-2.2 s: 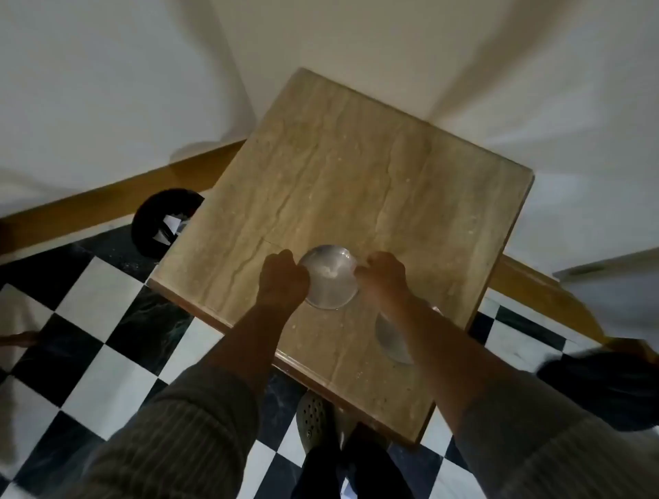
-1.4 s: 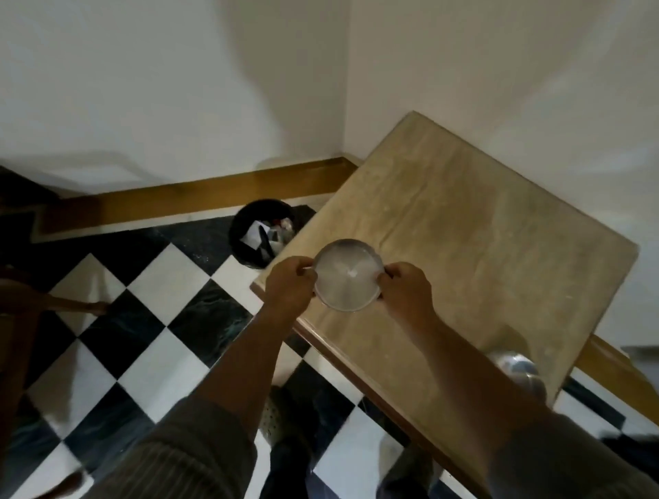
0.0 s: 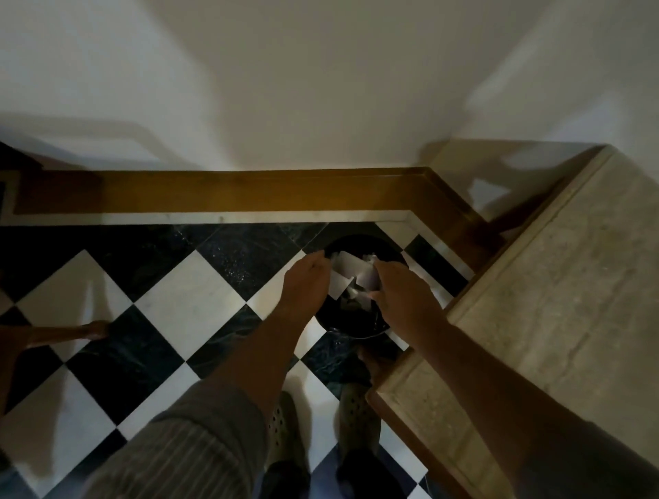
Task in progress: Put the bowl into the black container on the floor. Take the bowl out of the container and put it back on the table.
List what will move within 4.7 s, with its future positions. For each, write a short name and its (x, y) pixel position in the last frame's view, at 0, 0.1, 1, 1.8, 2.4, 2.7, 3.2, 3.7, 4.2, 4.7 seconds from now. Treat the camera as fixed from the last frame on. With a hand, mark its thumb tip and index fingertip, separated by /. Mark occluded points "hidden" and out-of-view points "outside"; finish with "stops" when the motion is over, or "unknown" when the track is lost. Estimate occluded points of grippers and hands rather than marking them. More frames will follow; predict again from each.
stainless steel bowl: (353, 274) (356, 275) (363, 286) (358, 280) (356, 285) (361, 291) (442, 314) outside (639, 489) (640, 476)
left hand: (324, 258)/(328, 257) (340, 253)/(337, 249) (351, 273)/(355, 246) (345, 268)/(342, 251) (341, 270)/(349, 261) (332, 247)/(337, 256) (408, 279)/(422, 298) outside/(653, 467) (628, 449)/(621, 470) outside
right hand: (368, 291)/(373, 262) (369, 295)/(372, 265) (338, 327)/(370, 257) (343, 316)/(372, 256) (342, 324)/(362, 261) (395, 256)/(374, 265) (498, 321)/(472, 322) outside outside outside

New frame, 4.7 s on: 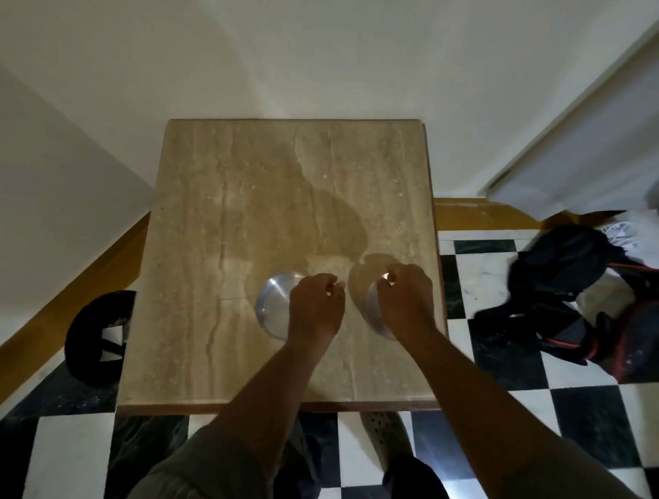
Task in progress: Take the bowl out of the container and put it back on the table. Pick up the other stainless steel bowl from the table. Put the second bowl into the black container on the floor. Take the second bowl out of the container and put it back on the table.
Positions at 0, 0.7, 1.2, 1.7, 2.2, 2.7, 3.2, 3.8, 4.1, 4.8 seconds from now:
stainless steel bowl: (385, 307) (399, 306) (273, 319) (64, 393) (49, 341) (58, 337) (82, 336) (81, 340) (75, 339) (77, 332)
left hand: (336, 279)/(339, 283) (376, 313)/(383, 316) (227, 346)/(239, 344) (4, 431)/(21, 428) outside/(7, 358) (15, 337)/(24, 354) (60, 354)/(60, 347) (60, 357)/(63, 347) (56, 359)/(59, 352) (21, 350)/(30, 338)
right hand: (388, 272)/(389, 268) (435, 296)/(428, 291) (317, 306)/(315, 315) (88, 375)/(90, 392) (27, 296)/(83, 329) (36, 325)/(71, 315) (80, 344)/(82, 298) (55, 391)/(56, 336) (63, 385)/(50, 325) (82, 309)/(102, 303)

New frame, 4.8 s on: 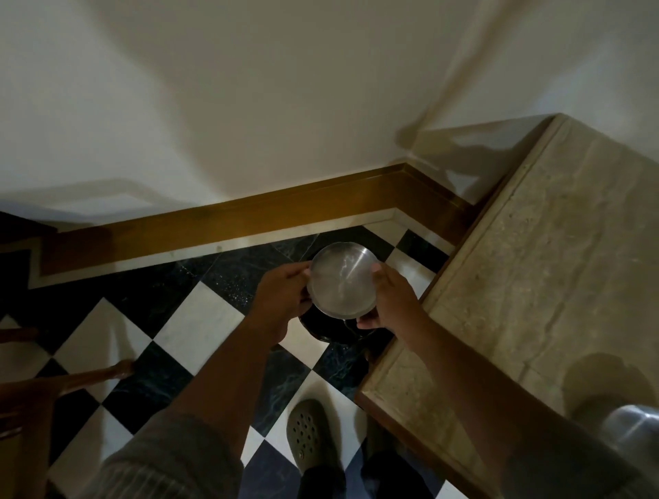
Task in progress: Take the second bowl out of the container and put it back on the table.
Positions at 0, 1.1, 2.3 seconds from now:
stainless steel bowl: (344, 280) outside outside
left hand: (308, 273)/(319, 265) (628, 366)/(635, 358) outside
right hand: (372, 268)/(373, 263) outside outside

